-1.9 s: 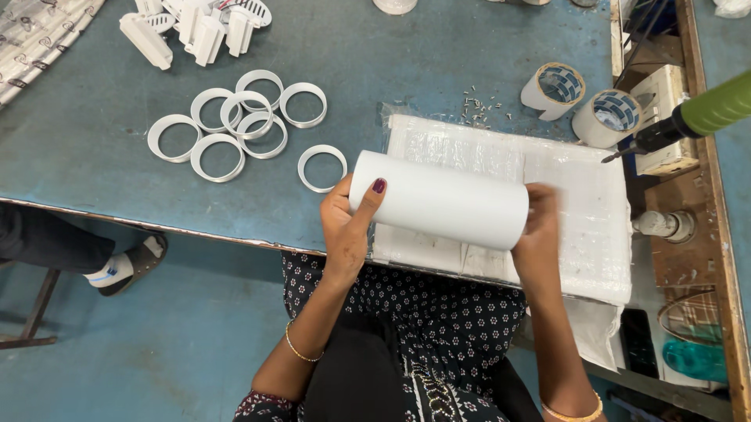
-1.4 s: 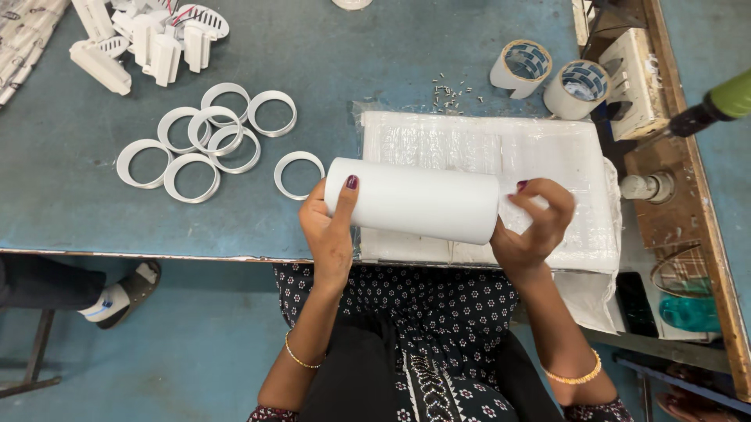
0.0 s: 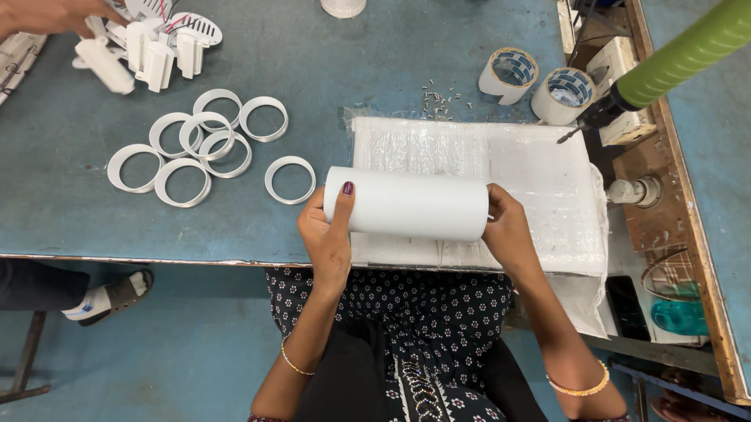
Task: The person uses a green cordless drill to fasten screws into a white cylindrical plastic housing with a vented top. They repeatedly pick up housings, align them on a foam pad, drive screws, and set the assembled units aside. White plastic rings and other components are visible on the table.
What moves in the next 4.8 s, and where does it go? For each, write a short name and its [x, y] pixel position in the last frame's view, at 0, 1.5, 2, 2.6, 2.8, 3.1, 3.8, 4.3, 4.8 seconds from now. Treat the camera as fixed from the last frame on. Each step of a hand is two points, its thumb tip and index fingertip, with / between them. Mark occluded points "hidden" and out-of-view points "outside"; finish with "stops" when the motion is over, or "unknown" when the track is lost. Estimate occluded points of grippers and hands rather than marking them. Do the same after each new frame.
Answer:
white cylindrical housing: [406, 204] [396, 206] [385, 203] [389, 203] [380, 200] [358, 201] [283, 206] [275, 204] [269, 202]
white plastic ring: hidden [477, 216] [465, 211] [466, 211] [455, 208] [435, 206] [350, 202] [343, 193] [343, 186]
left hand: [346, 188]/[356, 195] [335, 184]/[346, 186] [319, 185]/[330, 185] [321, 181]/[331, 180] [311, 179]/[323, 178] [286, 181]/[300, 178] [209, 191]/[231, 188] [199, 189]/[218, 185] [185, 195]/[203, 189]
right hand: [461, 215]/[466, 199] [476, 204]/[487, 196] [447, 213]/[450, 191] [449, 195]/[459, 183] [445, 194]/[465, 181] [428, 183]/[431, 171] [343, 176]/[337, 168] [342, 169]/[328, 162] [335, 179]/[335, 167]

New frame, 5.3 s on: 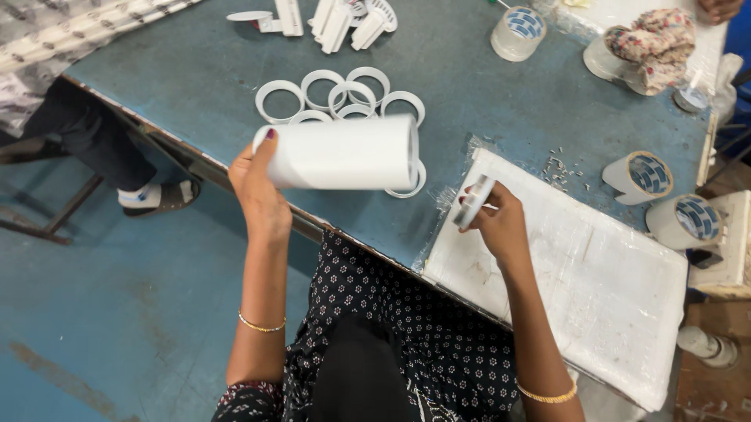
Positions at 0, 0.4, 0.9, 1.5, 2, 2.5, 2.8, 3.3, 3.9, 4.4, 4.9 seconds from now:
white cylindrical housing: [340, 152] [311, 104] [528, 67] [590, 69] [641, 71] hidden hidden hidden hidden hidden hidden
white plastic ring: [474, 202] [404, 156] [368, 149] stops
white housing with vented top and adapter: hidden hidden hidden hidden outside outside [692, 416] [503, 266] [492, 245] [504, 246] [496, 255]
left hand: [269, 138]/[285, 135] [238, 96]/[257, 99] [552, 8]/[522, 2] unknown
right hand: [466, 199]/[469, 188] [427, 164]/[428, 158] [567, 272]/[565, 264] [562, 294]/[561, 286] outside unknown

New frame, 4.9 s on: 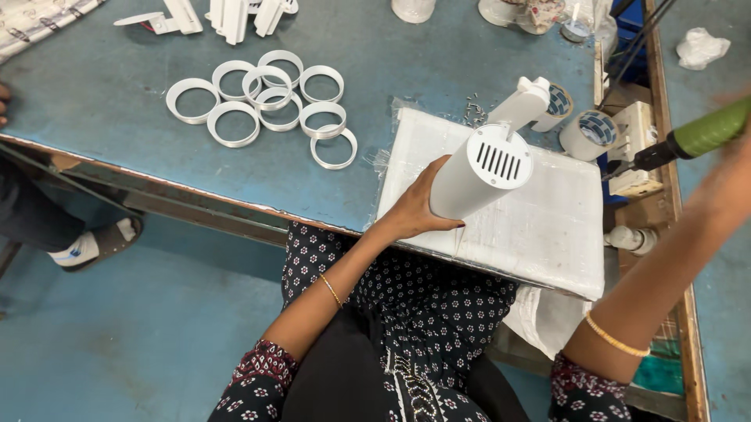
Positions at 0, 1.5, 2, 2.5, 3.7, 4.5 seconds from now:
white housing with vented top and adapter: [479, 173] [480, 169] [485, 159] [479, 163] stops
green electric drill: [695, 136] [666, 57] [612, 93] [657, 51] [629, 55] outside
left hand: [461, 229]/[454, 157] [464, 222]/[456, 150] [466, 213]/[457, 142] [463, 217]/[454, 146] [456, 213]/[448, 144] [456, 212]/[448, 141]
right hand: [746, 114]/[722, 115] [643, 38]/[662, 28] [649, 47]/[636, 74] [639, 24]/[649, 25] [594, 41]/[615, 36] outside

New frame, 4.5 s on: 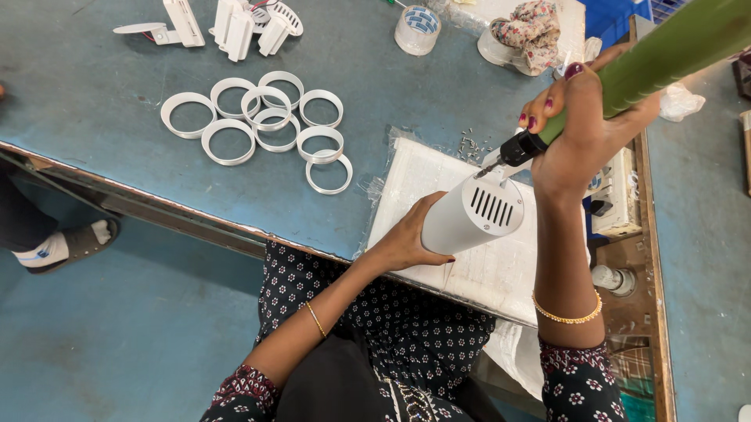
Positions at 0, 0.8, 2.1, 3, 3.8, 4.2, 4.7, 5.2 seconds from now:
green electric drill: [622, 80] [605, 92] [700, 136] [703, 139] [699, 168] [679, 169] [689, 145] [682, 129]
left hand: [451, 264]/[447, 193] [447, 266]/[446, 195] [478, 145]/[467, 150] [586, 111]/[542, 161] [576, 101]/[546, 153] [577, 103]/[547, 152] [567, 105]/[540, 150] [570, 108]/[541, 151]
right hand: [582, 74]/[591, 76] [570, 80]/[576, 77] [650, 126]/[657, 131] [648, 122]/[655, 131] [650, 151]/[667, 144] [631, 151]/[648, 148] [664, 112]/[679, 116] [649, 109]/[656, 118]

